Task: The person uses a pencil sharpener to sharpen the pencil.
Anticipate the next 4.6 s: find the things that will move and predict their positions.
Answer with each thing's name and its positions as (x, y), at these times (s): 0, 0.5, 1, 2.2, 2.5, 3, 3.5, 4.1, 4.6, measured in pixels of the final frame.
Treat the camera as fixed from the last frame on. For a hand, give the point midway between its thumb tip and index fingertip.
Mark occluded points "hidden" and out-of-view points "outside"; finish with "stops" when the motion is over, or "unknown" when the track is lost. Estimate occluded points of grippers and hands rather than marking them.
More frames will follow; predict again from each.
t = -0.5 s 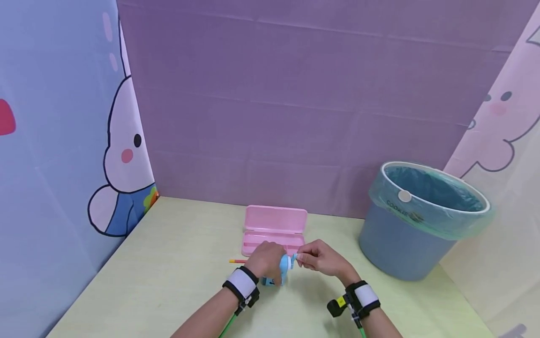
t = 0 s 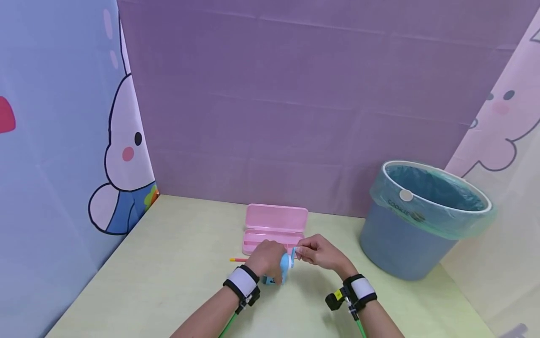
left hand: (280, 266) (279, 268) (278, 268) (279, 269) (284, 258) (258, 250) (252, 255) (248, 255) (244, 256)

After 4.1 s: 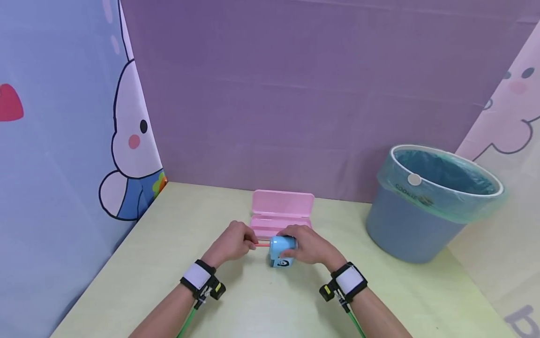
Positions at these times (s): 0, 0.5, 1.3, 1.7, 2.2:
red-orange pencil: (257, 245) (254, 245) (236, 230) (250, 218) (266, 207)
left hand: (254, 241) (251, 242) (234, 231) (251, 222) (262, 210)

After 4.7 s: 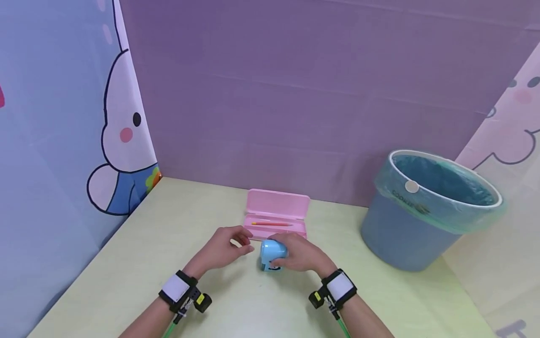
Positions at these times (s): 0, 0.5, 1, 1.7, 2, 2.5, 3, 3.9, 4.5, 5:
blue crank pencil sharpener: (273, 254) (274, 246) (276, 247) (277, 249) (286, 250) (287, 249) (287, 260) (283, 266) stops
clear plastic shavings drawer: hidden (264, 254) (266, 255) (265, 256) (259, 252) (255, 249) (251, 241) (263, 229) (284, 234) (327, 210)
left hand: (252, 239) (260, 247) (262, 249) (262, 250) (252, 248) (247, 245) (243, 239) (254, 227) (272, 232) (262, 230)
right hand: (265, 249) (265, 241) (267, 243) (268, 245) (276, 245) (278, 245) (277, 254) (284, 235) (288, 233) (330, 210)

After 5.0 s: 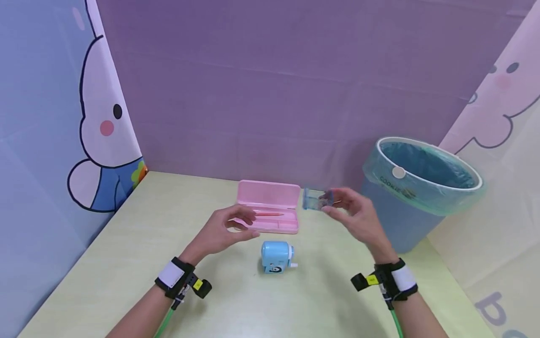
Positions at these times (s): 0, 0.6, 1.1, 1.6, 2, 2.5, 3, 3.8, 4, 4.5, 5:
clear plastic shavings drawer: (318, 199) (409, 157) (436, 156) (432, 163) (427, 164) (430, 163) (405, 155) (296, 200) (275, 218) (255, 228) (236, 241)
left hand: (254, 222) (238, 220) (236, 220) (236, 219) (235, 219) (235, 219) (234, 218) (250, 224) (254, 222) (248, 227) (232, 240)
right hand: (321, 200) (402, 157) (424, 157) (421, 166) (417, 167) (420, 165) (400, 161) (300, 204) (281, 217) (265, 226) (270, 245)

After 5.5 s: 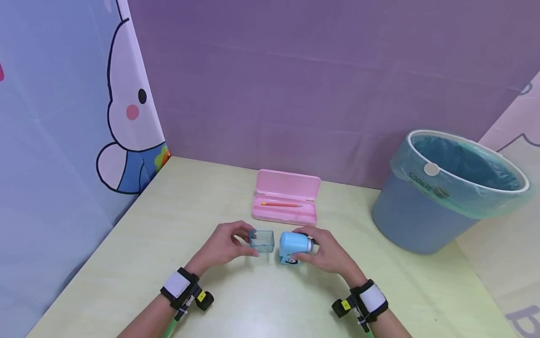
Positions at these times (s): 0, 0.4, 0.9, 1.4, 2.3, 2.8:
blue crank pencil sharpener: (294, 248) (296, 240) (296, 239) (292, 238) (291, 236) (287, 254)
clear plastic shavings drawer: (262, 241) (268, 240) (271, 241) (276, 241) hidden hidden
left hand: (255, 239) (260, 239) (263, 238) (272, 235) (280, 238) (277, 254)

